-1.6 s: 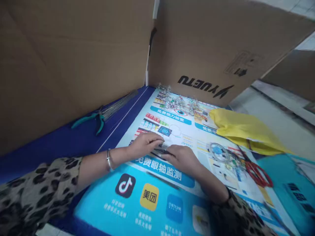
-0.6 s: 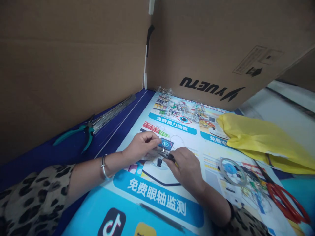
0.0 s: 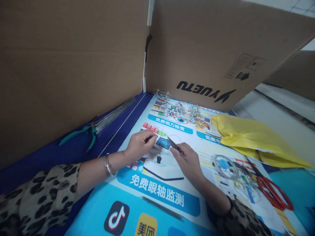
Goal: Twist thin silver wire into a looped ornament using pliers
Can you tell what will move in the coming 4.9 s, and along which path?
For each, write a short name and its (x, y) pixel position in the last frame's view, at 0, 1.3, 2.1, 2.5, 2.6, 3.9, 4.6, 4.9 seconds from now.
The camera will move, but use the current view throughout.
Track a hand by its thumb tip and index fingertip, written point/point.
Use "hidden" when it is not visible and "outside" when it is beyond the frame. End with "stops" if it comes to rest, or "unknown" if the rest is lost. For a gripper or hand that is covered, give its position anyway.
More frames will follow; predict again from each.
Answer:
dark needle-nose pliers: (175, 146) (175, 145) (174, 146) (177, 150) (174, 150) (172, 154) (175, 148) (176, 146)
looped silver wire ornament: (160, 142) (164, 149) (163, 149) (161, 144) (161, 144) (164, 151) (154, 149) (154, 147)
left hand: (155, 137)/(156, 140) (164, 148)/(163, 153) (164, 148)/(162, 153) (157, 143)/(158, 145) (158, 144)/(159, 144) (163, 151)/(160, 158) (144, 129)/(144, 132) (146, 136)/(146, 136)
right hand: (172, 148)/(173, 151) (168, 150)/(169, 152) (167, 150)/(168, 153) (172, 152)/(172, 154) (170, 154)/(171, 155) (168, 157)/(171, 161) (172, 150)/(174, 150) (173, 147)/(175, 150)

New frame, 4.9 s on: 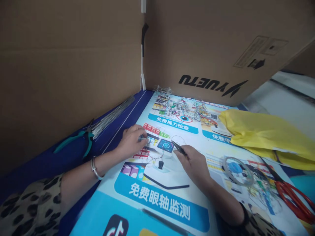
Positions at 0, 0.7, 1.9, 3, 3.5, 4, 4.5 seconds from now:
looped silver wire ornament: (156, 151) (158, 153) (163, 155) (164, 156) stops
left hand: (146, 139)/(146, 139) (151, 142)/(152, 145) (160, 146)/(160, 149) (165, 147)/(162, 146) (167, 153)/(162, 158) (166, 152)/(161, 158) (163, 152)/(160, 156)

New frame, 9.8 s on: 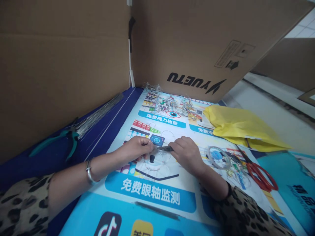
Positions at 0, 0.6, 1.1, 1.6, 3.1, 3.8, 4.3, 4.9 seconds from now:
dark needle-nose pliers: (166, 148) (166, 149) (164, 150) (164, 150) (163, 149) (171, 147) (172, 146) (175, 148)
left hand: (155, 147)/(152, 152) (154, 150)/(152, 154) (153, 150)/(150, 154) (153, 150)/(151, 153) (153, 149)/(149, 153) (153, 145)/(149, 149) (153, 145)/(149, 149) (151, 142)/(147, 146)
right hand: (169, 149)/(170, 149) (167, 149)/(167, 150) (168, 151)/(168, 150) (169, 149)/(169, 149) (167, 149)/(167, 150) (173, 147)/(171, 147) (174, 147)/(171, 146) (177, 150)/(176, 151)

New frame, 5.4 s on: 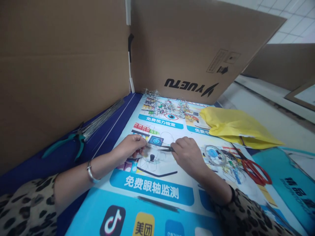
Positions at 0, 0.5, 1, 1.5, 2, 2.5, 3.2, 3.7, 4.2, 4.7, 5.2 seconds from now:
dark needle-nose pliers: (168, 149) (167, 149) (169, 148) (168, 150) (170, 151) (166, 153) (171, 154) (171, 155) (172, 154) (169, 156) (163, 153)
looped silver wire ornament: (154, 152) (154, 152) (155, 153) (158, 153) (158, 154) (157, 155) (157, 157) stops
left hand: (148, 142)/(146, 147) (151, 143)/(147, 148) (149, 149)/(148, 149) (155, 150)/(160, 148) (154, 147)/(157, 150) (147, 147)/(151, 150) (149, 148)/(151, 149) (148, 149)/(149, 150) (150, 150)/(150, 150) (150, 151)/(150, 152) (151, 155)/(152, 155)
right hand: (173, 149)/(173, 150) (173, 149)/(173, 151) (175, 148)/(175, 151) (176, 150)/(176, 155) (172, 153)/(175, 154) (171, 154)/(173, 156) (173, 155)/(177, 156) (172, 157)/(177, 158) (173, 157)/(179, 158) (171, 158)/(177, 159) (165, 155)/(170, 156)

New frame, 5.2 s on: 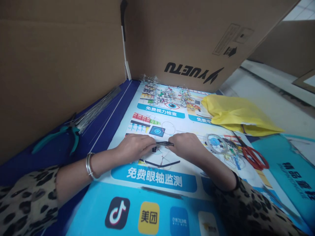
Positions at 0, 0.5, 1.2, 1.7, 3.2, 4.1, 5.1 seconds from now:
right hand: (168, 145)/(173, 146) (168, 146)/(172, 146) (177, 145)/(177, 148) (176, 146)/(177, 150) (173, 147)/(173, 150) (176, 147)/(177, 149) (179, 148)/(180, 152)

